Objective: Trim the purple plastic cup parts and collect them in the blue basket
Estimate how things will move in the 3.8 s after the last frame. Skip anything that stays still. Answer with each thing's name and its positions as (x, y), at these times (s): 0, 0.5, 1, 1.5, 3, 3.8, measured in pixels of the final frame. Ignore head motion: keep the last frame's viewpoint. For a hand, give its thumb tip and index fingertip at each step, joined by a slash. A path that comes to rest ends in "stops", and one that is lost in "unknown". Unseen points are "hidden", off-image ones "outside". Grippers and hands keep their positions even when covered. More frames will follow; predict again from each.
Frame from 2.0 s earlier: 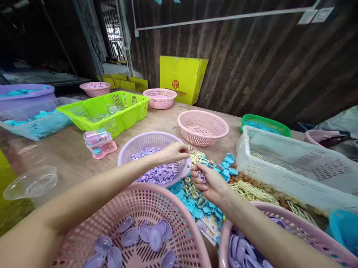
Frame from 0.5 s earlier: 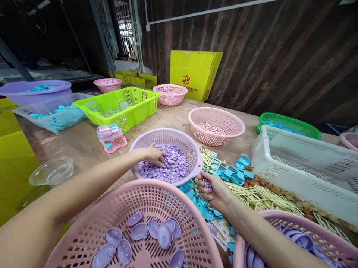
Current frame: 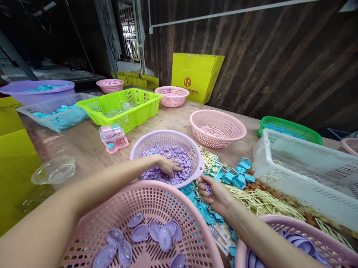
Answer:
left hand: (172, 177)/(183, 169) (164, 161)/(173, 162) (174, 169)/(180, 160) (160, 159)/(159, 149) (173, 183)/(185, 178) (170, 161)/(182, 162)

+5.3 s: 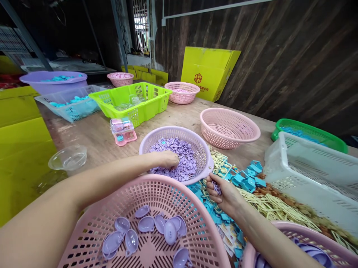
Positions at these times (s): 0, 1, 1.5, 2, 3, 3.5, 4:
left hand: (170, 167)/(170, 171) (188, 165)/(188, 166) (202, 168)/(202, 164) (157, 148)/(162, 152) (168, 163)/(175, 154) (180, 166)/(191, 168) (168, 150)/(172, 148)

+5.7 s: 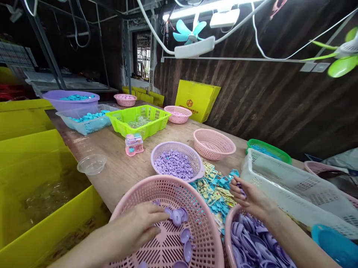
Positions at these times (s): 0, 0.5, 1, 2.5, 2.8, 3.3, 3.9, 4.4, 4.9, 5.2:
bunch of small purple plastic pieces: (241, 188) hidden hidden outside stops
left hand: (161, 229)/(177, 219) outside outside outside outside outside outside outside outside outside

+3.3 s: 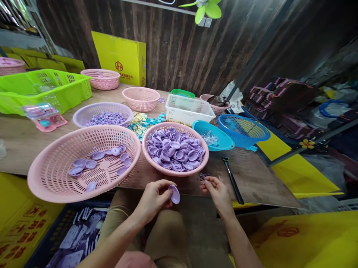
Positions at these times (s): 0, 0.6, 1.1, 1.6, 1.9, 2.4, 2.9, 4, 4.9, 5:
purple oval plastic cup: (175, 194) (167, 195) (164, 194) (163, 195) (160, 194) (108, 162) hidden hidden hidden hidden
small purple plastic pin: hidden hidden hidden hidden hidden hidden hidden (193, 183) (166, 188) (166, 188)
left hand: (175, 189)/(175, 188) (167, 192)/(173, 194) (164, 193)/(169, 198) (162, 192)/(167, 198) (159, 193)/(162, 198) (111, 163)/(110, 157) (179, 165)/(183, 164) (173, 191)/(168, 183) (161, 189)/(168, 184) (162, 188)/(168, 184)
right hand: (204, 180)/(204, 179) (174, 193)/(171, 193) (169, 195)/(168, 199) (166, 195)/(165, 199) (163, 194)/(162, 199) (201, 182)/(200, 181) (208, 180)/(206, 181) (194, 185)/(195, 183) (167, 193)/(164, 195) (167, 192)/(165, 195)

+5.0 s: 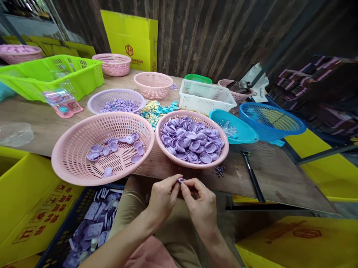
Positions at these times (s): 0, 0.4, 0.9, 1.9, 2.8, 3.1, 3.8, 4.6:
purple oval plastic cup: (181, 181) (181, 181) (131, 146) hidden hidden hidden hidden hidden
purple oval plastic cup: hidden hidden hidden (202, 152) (186, 182) (186, 180) hidden hidden
left hand: (178, 180)/(183, 176) (178, 182)/(180, 176) (133, 149)/(133, 140) (202, 155)/(204, 156) (184, 178)/(187, 180) (184, 180)/(185, 184) (134, 141)/(133, 131) (200, 151)/(199, 154)
right hand: (184, 184)/(181, 187) (183, 184)/(182, 193) (218, 175)/(215, 175) (219, 177)/(214, 176) (190, 180)/(188, 184) (189, 180)/(186, 186) (224, 174)/(221, 173) unknown

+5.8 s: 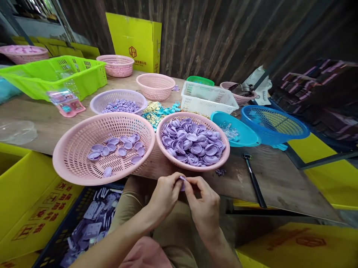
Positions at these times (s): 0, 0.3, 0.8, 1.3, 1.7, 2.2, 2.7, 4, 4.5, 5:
purple oval plastic cup: hidden hidden hidden hidden hidden (201, 138) (198, 193) (173, 175) (192, 195) (190, 193)
small purple plastic pin: hidden hidden hidden hidden hidden hidden hidden hidden (202, 183) (191, 184)
left hand: (182, 180)/(189, 182) (180, 179)/(186, 183) (175, 180)/(180, 179) (146, 146)/(146, 137) (202, 151)/(198, 150) (200, 141)/(200, 142) (199, 191)/(194, 196) (169, 174)/(170, 175) (194, 192)/(197, 192) (193, 190)/(194, 194)
right hand: (188, 182)/(184, 184) (187, 181)/(184, 184) (182, 181)/(178, 185) (229, 172)/(227, 168) (227, 174)/(223, 173) (227, 175)/(223, 174) (226, 175)/(225, 178) (229, 183)/(228, 184) (205, 183)/(203, 184) (194, 186)/(190, 186)

